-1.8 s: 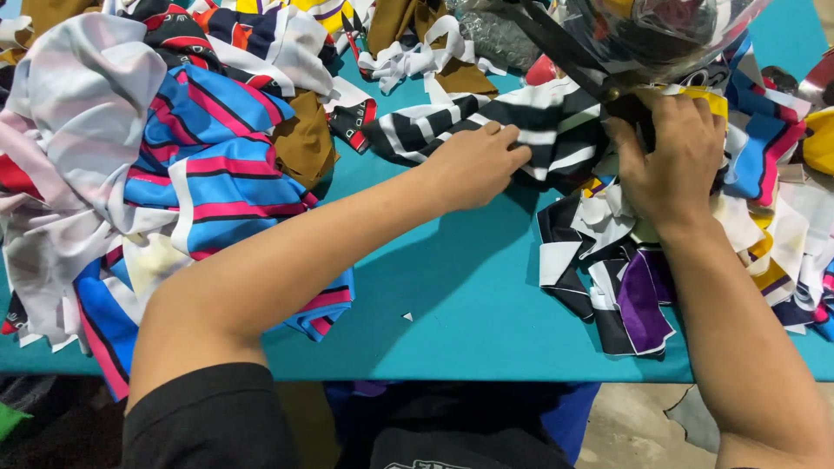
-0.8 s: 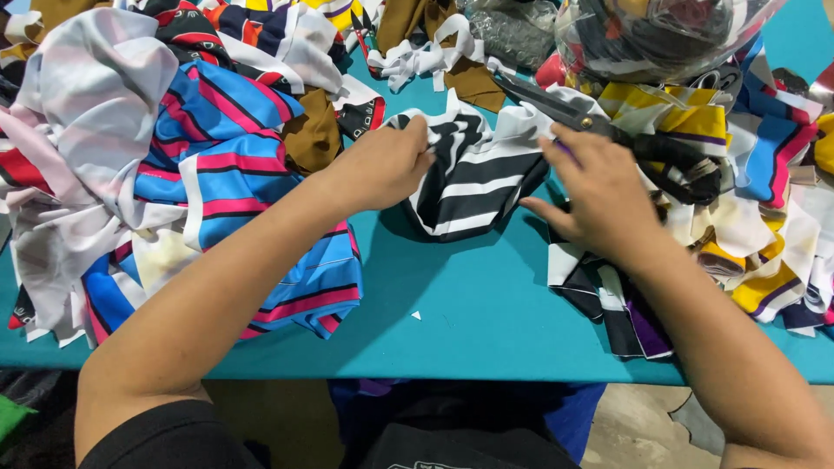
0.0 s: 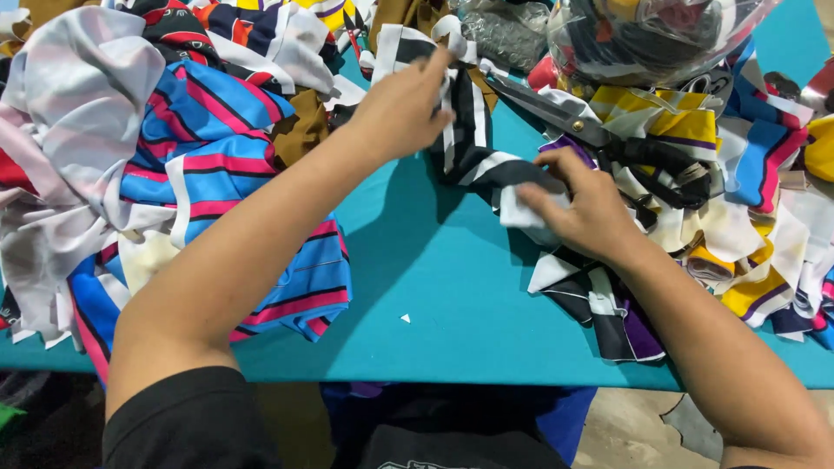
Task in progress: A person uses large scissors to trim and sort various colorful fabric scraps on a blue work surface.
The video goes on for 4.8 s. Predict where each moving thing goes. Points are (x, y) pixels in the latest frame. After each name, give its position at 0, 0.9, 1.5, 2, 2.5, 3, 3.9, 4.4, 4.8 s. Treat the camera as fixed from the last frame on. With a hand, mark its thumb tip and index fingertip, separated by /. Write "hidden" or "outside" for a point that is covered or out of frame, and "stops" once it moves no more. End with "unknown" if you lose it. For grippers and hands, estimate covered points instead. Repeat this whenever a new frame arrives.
black and white striped fabric: (472, 146) (520, 140) (501, 138) (487, 147) (485, 141) (453, 205) (455, 175) (444, 192) (450, 207)
left hand: (451, 115)/(448, 56) (491, 103)/(480, 55) (487, 153)/(466, 166) (441, 181)/(478, 174) (394, 119)/(422, 95) (406, 236)/(426, 225) (420, 15)/outside (391, 66)/(418, 31) (415, 92)/(426, 38)
right hand: (521, 196)/(531, 168) (596, 167)/(558, 138) (527, 190)/(527, 171) (535, 221)/(520, 198) (599, 187)/(593, 165) (488, 224)/(483, 193) (488, 267)/(474, 257) (512, 253)/(478, 203) (542, 216)/(517, 169)

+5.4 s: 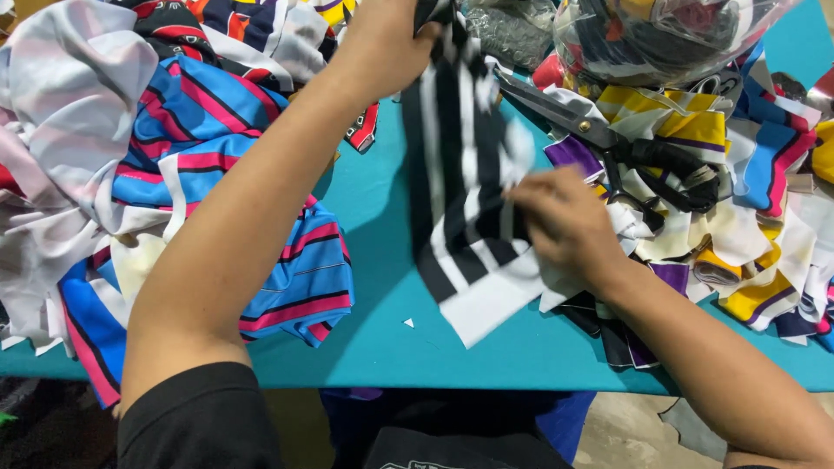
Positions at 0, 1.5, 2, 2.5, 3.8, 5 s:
black and white striped fabric: (467, 176) (494, 162) (432, 130) stops
large black scissors: (594, 132) (595, 131) (595, 128) (586, 128) (423, 137) (473, 124)
left hand: (435, 23)/outside (406, 63)/(404, 75) unknown
right hand: (528, 211)/(509, 194) (592, 156)/(621, 128) (593, 156)/(620, 127) (596, 154)/(621, 127) (431, 169)/(456, 154) (475, 137)/(499, 152)

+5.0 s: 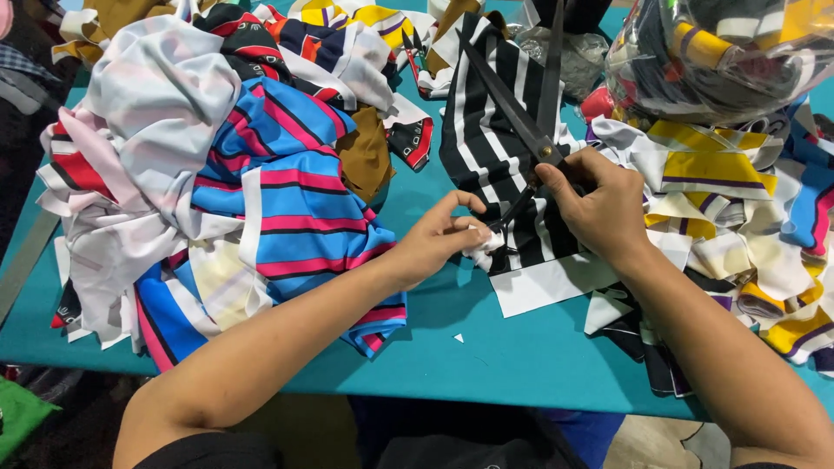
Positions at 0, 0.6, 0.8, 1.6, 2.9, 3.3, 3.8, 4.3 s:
large black scissors: (545, 154) (555, 155) (560, 149) (550, 156) (559, 153) (557, 156) (545, 164) (503, 203)
left hand: (491, 234)/(489, 213) (458, 195)/(471, 203) (449, 190)/(464, 203) (480, 238)/(494, 251) (483, 226)/(486, 222) (489, 271)/(510, 260) (516, 298)/(507, 260) (532, 175)/(543, 180)
right hand: (535, 163)/(555, 178) (544, 161)/(558, 179) (550, 157)/(561, 177) (547, 165)/(562, 177) (553, 160)/(564, 179) (552, 164)/(563, 182) (544, 175)/(560, 190) (526, 216)/(537, 205)

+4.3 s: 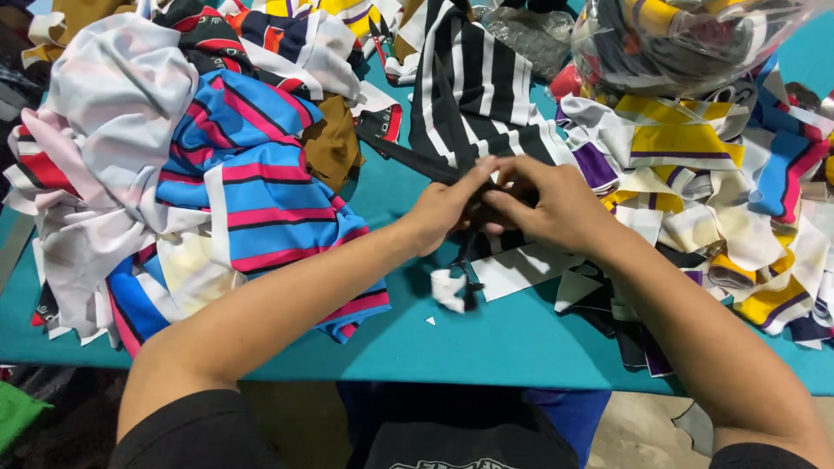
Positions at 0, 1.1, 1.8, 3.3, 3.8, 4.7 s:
black and white striped fabric: (482, 124) (482, 124) (482, 124) (482, 124) (485, 144) (484, 138)
large black scissors: (467, 185) (457, 169) (483, 165) (551, 143) (580, 122) (577, 123)
left hand: (492, 155)/(508, 160) (440, 138)/(472, 159) (487, 138)/(515, 146) (495, 274)/(476, 267) (415, 85)/(434, 74) (438, 41)/(440, 40)
right hand: (489, 196)/(499, 185) (477, 267)/(497, 183) (513, 274)/(515, 174) (536, 209)/(554, 156) (549, 194)/(577, 146) (548, 188)/(586, 146)

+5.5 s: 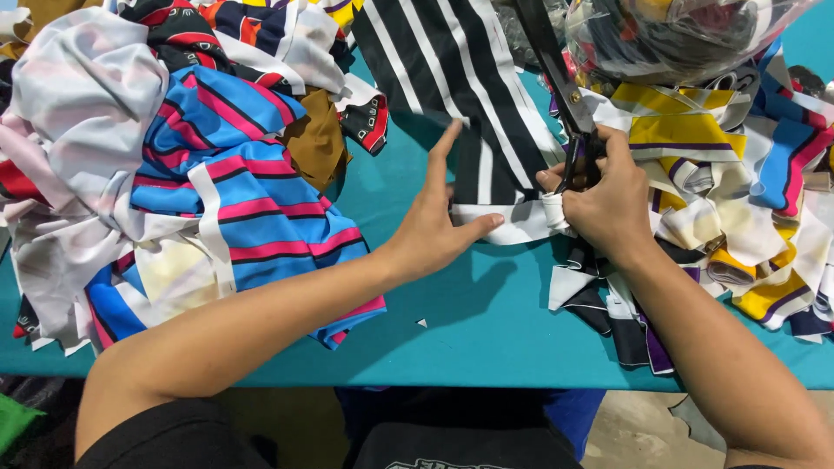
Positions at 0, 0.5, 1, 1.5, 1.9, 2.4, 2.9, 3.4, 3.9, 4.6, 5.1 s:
black and white striped fabric: (476, 117) (460, 107) (441, 102) (435, 102) (434, 108) (429, 109) (431, 54) (440, 33) (430, 42) (425, 33) (421, 40)
large black scissors: (575, 111) (571, 114) (608, 83) (554, 146) (624, 133) (551, 123) (538, 167) (513, 190) (538, 119) (498, 168) (490, 173)
left hand: (501, 216)/(458, 127) (481, 194)/(503, 163) (481, 201)/(493, 160) (472, 188)/(475, 144) (474, 194)/(478, 146) (473, 187)/(475, 135) (438, 90)/(425, 27) (431, 57)/outside (413, 54)/outside (422, 61)/outside (449, 95)/(433, 11)
right hand: (542, 177)/(583, 133) (532, 180)/(573, 132) (553, 138)/(596, 86) (538, 209)/(529, 190) (588, 216)/(599, 159) (533, 199)/(534, 149) (596, 243)/(530, 201) (568, 251)/(509, 222) (575, 178)/(523, 143) (546, 222)/(494, 198) (516, 232)/(482, 205)

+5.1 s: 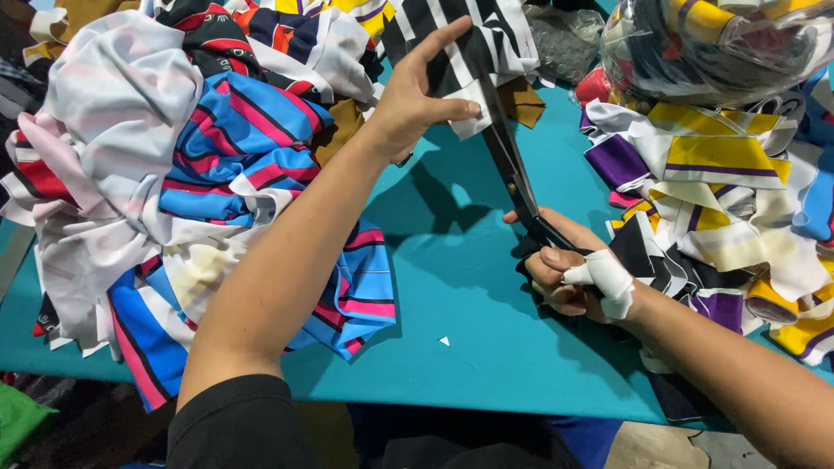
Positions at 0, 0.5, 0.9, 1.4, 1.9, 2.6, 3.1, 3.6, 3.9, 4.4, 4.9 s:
large black scissors: (519, 189) (522, 186) (522, 190) (530, 185) (523, 191) (519, 189) (519, 185) (541, 114) (516, 150) (507, 153) (504, 152)
left hand: (479, 108)/(467, 24) (481, 96)/(475, 31) (480, 106)/(477, 42) (475, 87)/(472, 33) (476, 95)/(471, 42) (482, 112)/(472, 31) (476, 103)/(471, 32) (448, 73)/(429, 7) (452, 74)/(426, 7) (461, 91)/(437, 9) (464, 95)/(440, 8)
right hand: (545, 251)/(508, 220) (542, 247)/(509, 219) (540, 250)/(506, 223) (546, 244)/(513, 218) (531, 249)/(507, 220) (525, 262)/(506, 228) (536, 276)/(509, 212) (634, 155)/(542, 140) (586, 190)/(509, 167) (559, 214)/(503, 185) (555, 215)/(500, 187)

